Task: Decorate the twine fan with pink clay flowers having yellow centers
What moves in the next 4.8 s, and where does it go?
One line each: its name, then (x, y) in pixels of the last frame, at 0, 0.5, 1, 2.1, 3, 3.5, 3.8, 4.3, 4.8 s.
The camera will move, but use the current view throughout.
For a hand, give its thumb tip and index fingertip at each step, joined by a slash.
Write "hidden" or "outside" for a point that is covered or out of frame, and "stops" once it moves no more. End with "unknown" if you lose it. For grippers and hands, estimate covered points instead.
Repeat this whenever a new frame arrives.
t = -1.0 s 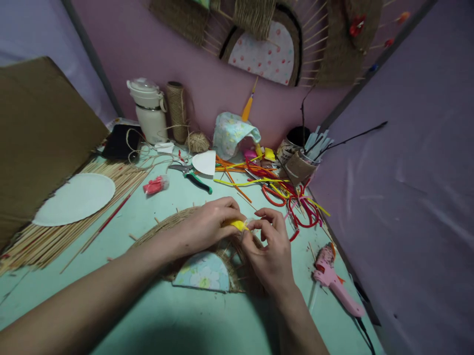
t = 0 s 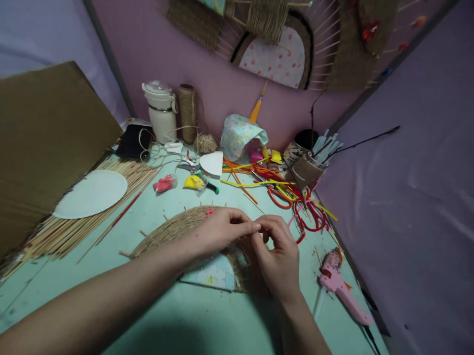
small yellow clay ball: (254, 216) (246, 211) hidden (225, 184) hidden hidden hidden (215, 183) (216, 186)
left hand: (263, 226)/(257, 234) (251, 211)/(251, 207) (235, 179)/(232, 183) (232, 186)/(232, 173) (230, 183)/(226, 179) (223, 184)/(221, 171) (220, 177)/(219, 169) (225, 187)/(221, 173) (225, 189)/(226, 182)
right hand: (255, 226)/(252, 229) (263, 224)/(262, 216) (263, 225)/(260, 218) (260, 225)/(256, 220) (257, 227)/(252, 221) (255, 227)/(250, 221) stops

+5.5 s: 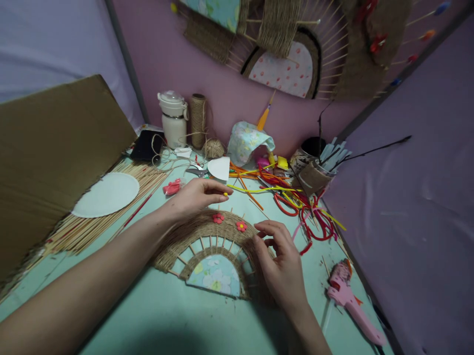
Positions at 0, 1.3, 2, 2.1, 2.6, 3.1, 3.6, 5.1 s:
small yellow clay ball: (226, 195) hidden (218, 217) (218, 218) (218, 218) hidden hidden hidden
left hand: (231, 198)/(234, 193) (216, 213)/(230, 210) (208, 223)/(220, 213) (209, 224)/(220, 213) (210, 225)/(220, 217) (210, 225)/(221, 217) (211, 223)/(222, 216) (202, 226)/(223, 206)
right hand: (258, 235)/(253, 229) (256, 237)/(251, 229) (255, 243)/(249, 234) (255, 243)/(249, 234) (254, 243)/(247, 235) (249, 245)/(243, 236) (247, 246)/(241, 238) (245, 247)/(239, 236)

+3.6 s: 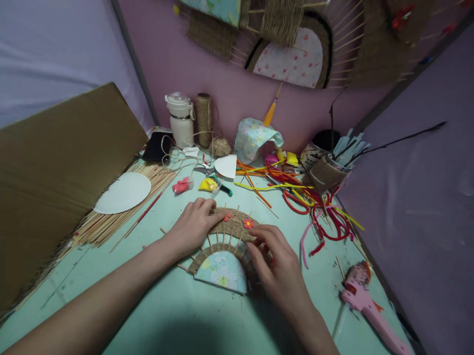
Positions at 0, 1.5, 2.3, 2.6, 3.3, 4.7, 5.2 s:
left hand: (218, 220)/(228, 214) (209, 223)/(229, 203) (200, 206)/(206, 200) (218, 208)/(220, 209) (214, 202)/(217, 206) (171, 180)/(177, 184) (214, 205)/(215, 208)
right hand: (253, 243)/(247, 235) (251, 244)/(245, 233) (250, 245)/(245, 234) (249, 245)/(244, 236) (245, 247)/(242, 236) (271, 258)/(267, 256) (258, 255)/(255, 243)

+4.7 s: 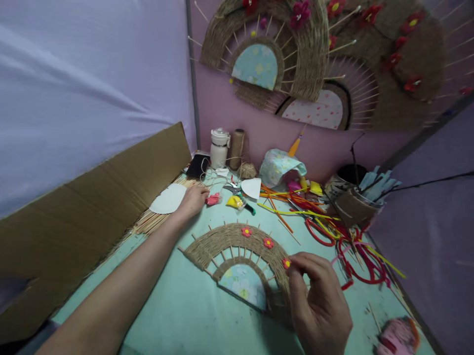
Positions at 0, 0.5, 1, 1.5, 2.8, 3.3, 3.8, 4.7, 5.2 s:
bag of pink clay: (213, 199) (213, 199) (213, 199) (217, 201) (219, 200) (218, 200) (256, 241) (255, 248) (255, 243)
left hand: (208, 193)/(211, 197) (245, 216)/(244, 220) (271, 251)/(273, 260) (220, 204)/(219, 193) (249, 240)/(255, 232) (221, 205)/(218, 196) (259, 250)/(267, 247) (255, 251)/(261, 251) (255, 246)/(259, 240)
right hand: (294, 268)/(290, 263) (281, 264)/(279, 252) (278, 268)/(272, 260) (290, 266)/(289, 271) (268, 262)/(267, 244) (275, 264)/(270, 250) (275, 261)/(272, 249) (267, 264)/(266, 272) (268, 262)/(261, 251)

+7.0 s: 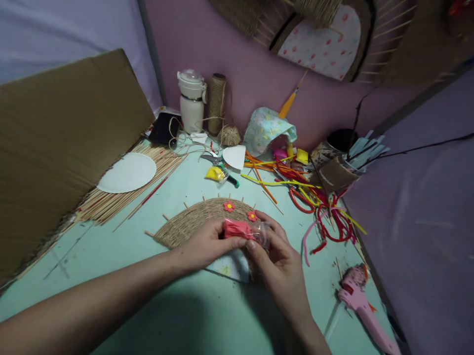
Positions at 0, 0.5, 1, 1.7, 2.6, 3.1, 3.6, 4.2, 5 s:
bag of pink clay: (244, 232) (249, 235) (247, 247) (234, 271) (242, 251) (236, 232) (238, 231) (173, 175) (173, 177)
small piece of pink clay: hidden hidden hidden hidden (260, 254) (252, 237) (265, 231) (268, 230) (240, 239)
left hand: (249, 240)/(253, 238) (249, 238)/(254, 242) (247, 249)/(243, 256) (234, 271)/(246, 263) (238, 254)/(232, 258) (233, 235)/(238, 239) (234, 233)/(242, 235) (191, 177)/(199, 174) (243, 239)/(247, 217)
right hand: (251, 241)/(246, 225) (252, 238)/(248, 231) (248, 248)/(245, 247) (236, 268)/(241, 265) (240, 261)/(242, 243) (257, 241)/(249, 236) (263, 234)/(263, 233) (267, 233)/(271, 236) (243, 242)/(240, 233)

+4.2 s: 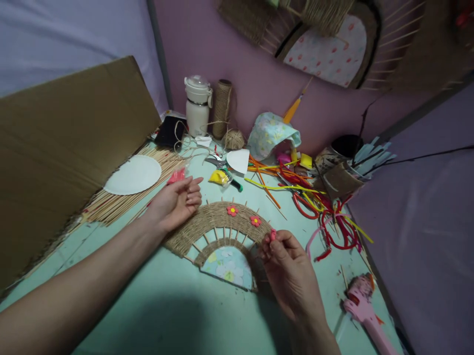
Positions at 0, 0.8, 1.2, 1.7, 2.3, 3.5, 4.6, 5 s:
small piece of pink clay: (273, 236) (244, 244) (250, 245) (251, 244) (249, 248) (226, 187) hidden hidden
left hand: (196, 180)/(204, 177) (247, 244)/(251, 221) (244, 238)/(247, 219) (244, 238)/(244, 223) (247, 239)/(248, 228) (195, 198)/(196, 185) (155, 177)/(148, 170) (163, 180)/(156, 171)
right hand: (272, 239)/(276, 242) (247, 248)/(244, 238) (251, 248)/(250, 240) (252, 249)/(252, 242) (246, 249)/(241, 241) (224, 192)/(228, 194) (179, 178)/(177, 183) (183, 175)/(180, 178)

